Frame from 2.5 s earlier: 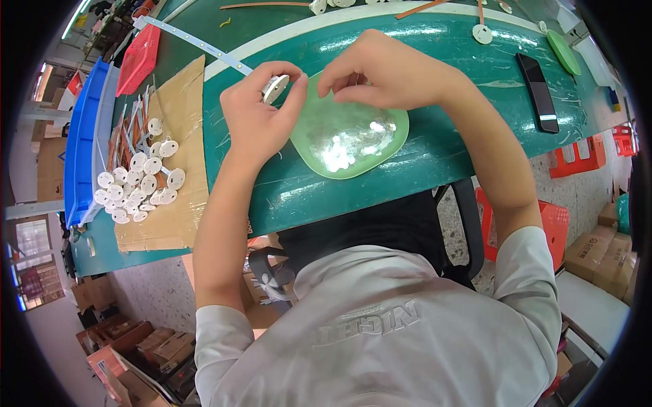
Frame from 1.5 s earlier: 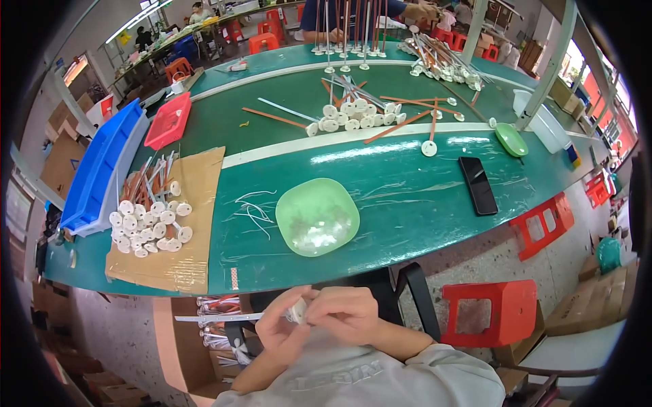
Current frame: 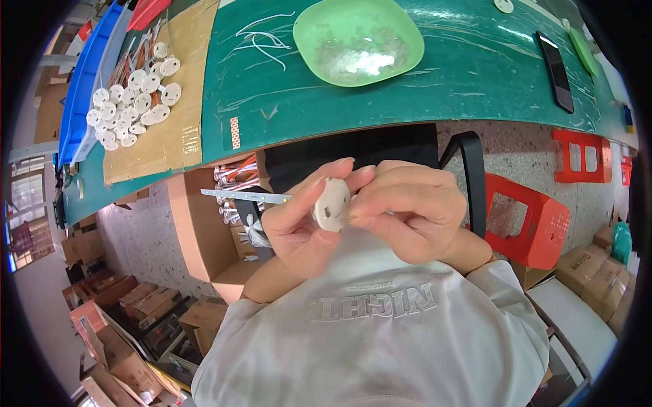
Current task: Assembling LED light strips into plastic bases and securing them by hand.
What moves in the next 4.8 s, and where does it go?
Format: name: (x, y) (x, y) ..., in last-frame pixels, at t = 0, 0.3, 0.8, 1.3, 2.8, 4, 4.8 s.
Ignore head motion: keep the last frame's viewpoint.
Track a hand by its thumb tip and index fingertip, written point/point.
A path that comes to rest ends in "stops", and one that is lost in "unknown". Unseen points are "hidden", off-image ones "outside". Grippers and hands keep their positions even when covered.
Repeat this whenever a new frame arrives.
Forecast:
LED strip with round white base: (267, 197) (258, 194) (256, 202) (250, 208) (66, 114) (79, 86) hidden
left hand: (330, 244)/(318, 173) (334, 233)/(323, 165) (337, 264)/(335, 199) (331, 270)/(317, 204) (84, 130)/(86, 115) (194, 119)/(200, 117) (339, 153)/(354, 118)
right hand: (361, 215)/(364, 208) (354, 208)/(355, 196) (353, 238)/(354, 225) (349, 221)/(353, 223) (457, 74)/(455, 71) outside (357, 108)/(388, 105)

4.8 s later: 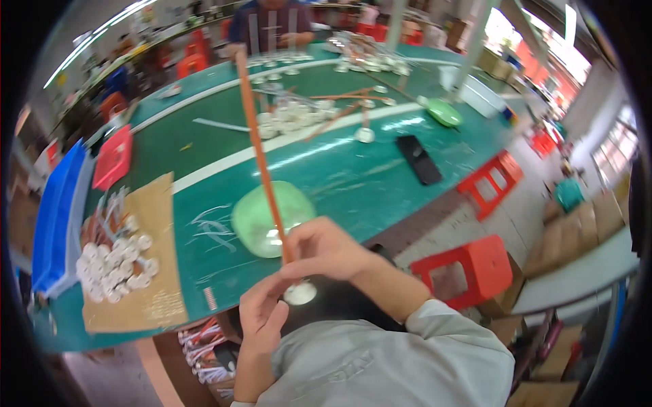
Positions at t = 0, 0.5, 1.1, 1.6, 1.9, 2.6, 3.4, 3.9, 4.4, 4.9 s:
LED strip with round white base: (266, 181) (283, 176) (229, 230) (248, 237) (241, 234) (169, 221) (164, 223) (164, 214) (169, 210) (170, 209)
left hand: (286, 299)/(288, 277) (313, 298)/(304, 280) (297, 310)/(301, 284) (300, 315)/(304, 290) (293, 315)/(297, 291) (244, 274)/(238, 251) (256, 279)/(245, 256) (258, 277)/(248, 255) stops
right hand: (288, 273)/(303, 266) (316, 274)/(311, 269) (312, 283)/(308, 273) (313, 305)/(309, 301) (314, 305)/(307, 301) (284, 241)/(268, 233) (282, 231)/(277, 230) (286, 234)/(275, 232) (285, 228)/(282, 225) (278, 214)/(278, 216)

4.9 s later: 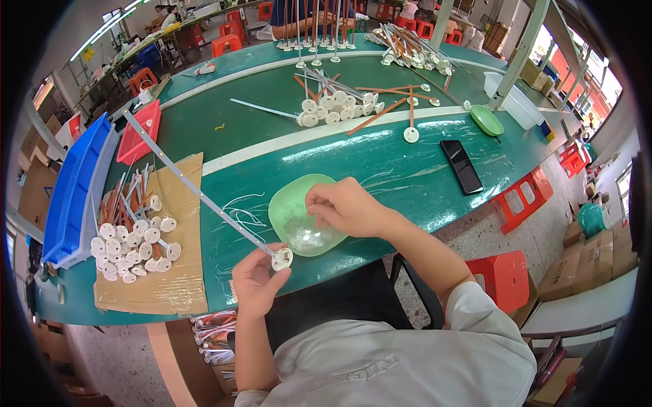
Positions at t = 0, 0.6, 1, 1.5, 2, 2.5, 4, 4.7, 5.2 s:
LED strip with round white base: (198, 191) (203, 191) (186, 204) (203, 248) (208, 224) (224, 153) (258, 203) (227, 265) (227, 298)
small clear plastic tab: hidden hidden hidden hidden hidden hidden hidden (335, 300) (310, 301)
left hand: (292, 271)/(281, 246) (294, 271)/(284, 247) (296, 274)/(284, 250) (356, 334)/(338, 291) (284, 270)/(277, 230) (274, 178)/(279, 174) (303, 261)/(311, 233) (260, 318)/(275, 265) (299, 325)/(274, 268)
right hand: (317, 209)/(317, 210) (314, 207)/(316, 206) (348, 206)/(351, 197) (334, 305)/(332, 292) (313, 263)/(314, 255) (343, 220)/(343, 215) (329, 259)/(327, 253) (345, 295)/(353, 294) (323, 296)/(325, 293)

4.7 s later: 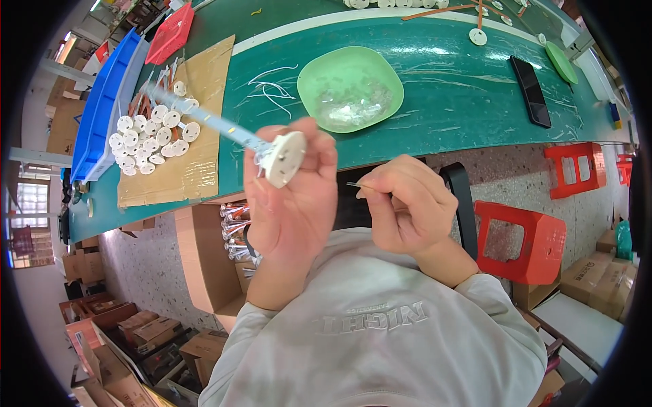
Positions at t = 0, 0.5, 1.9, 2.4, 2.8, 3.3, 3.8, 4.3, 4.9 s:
LED strip with round white base: (214, 121) (209, 162) (176, 85) (191, 82) stops
LED strip with round white base: hidden hidden hidden hidden hidden hidden outside (284, 94) (292, 124)
small clear plastic tab: (352, 184) (316, 177) hidden hidden hidden hidden hidden hidden hidden
left hand: (240, 189)/(273, 119) (294, 208)/(277, 129) (201, 144)/(190, 140) (220, 114)/(198, 119) (224, 117)/(204, 112) (262, 150)/(256, 151) (264, 150)/(259, 152) (346, 220)/(350, 154) (349, 225)/(345, 184)
right hand: (369, 182)/(377, 178) (336, 173)/(337, 168) (441, 73)/(442, 73) (434, 85)/(435, 83) (431, 89)/(433, 87) (403, 28)/(401, 21) outside (366, 196)/(366, 182) (372, 208)/(366, 200)

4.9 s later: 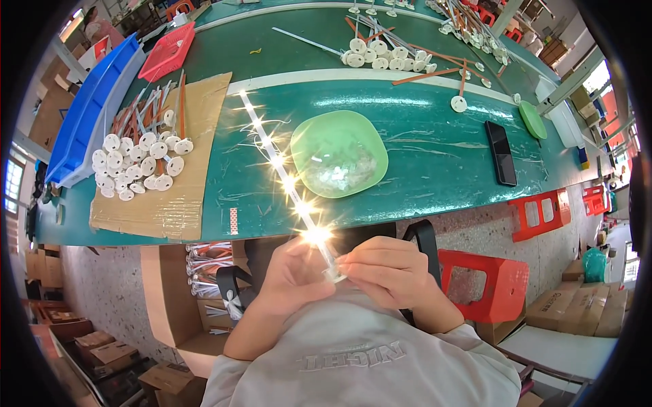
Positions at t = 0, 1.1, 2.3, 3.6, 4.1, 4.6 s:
LED strip with round white base: (288, 185) (196, 136) (193, 134) (216, 242) (238, 255) (239, 257)
left hand: (334, 284)/(331, 246) (280, 207)/(267, 179) (282, 206)/(268, 180) (287, 331)/(262, 242) (291, 345)/(266, 250) (312, 306)/(278, 238)
right hand: (356, 270)/(354, 265) (340, 142)/(334, 137) (346, 148)/(343, 145) (327, 265)/(329, 259) (322, 272)/(328, 266) (325, 275)/(329, 278)

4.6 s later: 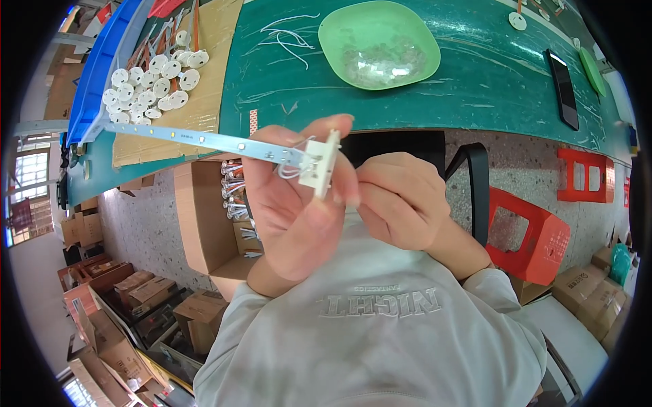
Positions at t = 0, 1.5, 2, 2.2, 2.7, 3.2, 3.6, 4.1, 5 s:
LED strip with round white base: (216, 141) (210, 126) (202, 70) (146, 55) (178, 35) stops
LED strip with round white base: hidden hidden hidden hidden hidden outside outside (359, 61) (297, 52)
left hand: (327, 219)/(286, 123) (346, 220)/(350, 152) (220, 71)/(208, 69) (176, 66)/(166, 76) (242, 101)/(237, 100) (253, 103)/(251, 102) (258, 102)/(257, 103) (365, 147)/(388, 117) (346, 158)/(353, 124)
right hand: (357, 184)/(361, 186) (351, 197)/(356, 191) (423, 139)/(429, 135) (429, 137)/(439, 136) (464, 49)/(465, 43) outside outside (394, 169)/(396, 163) (368, 155)/(363, 145)

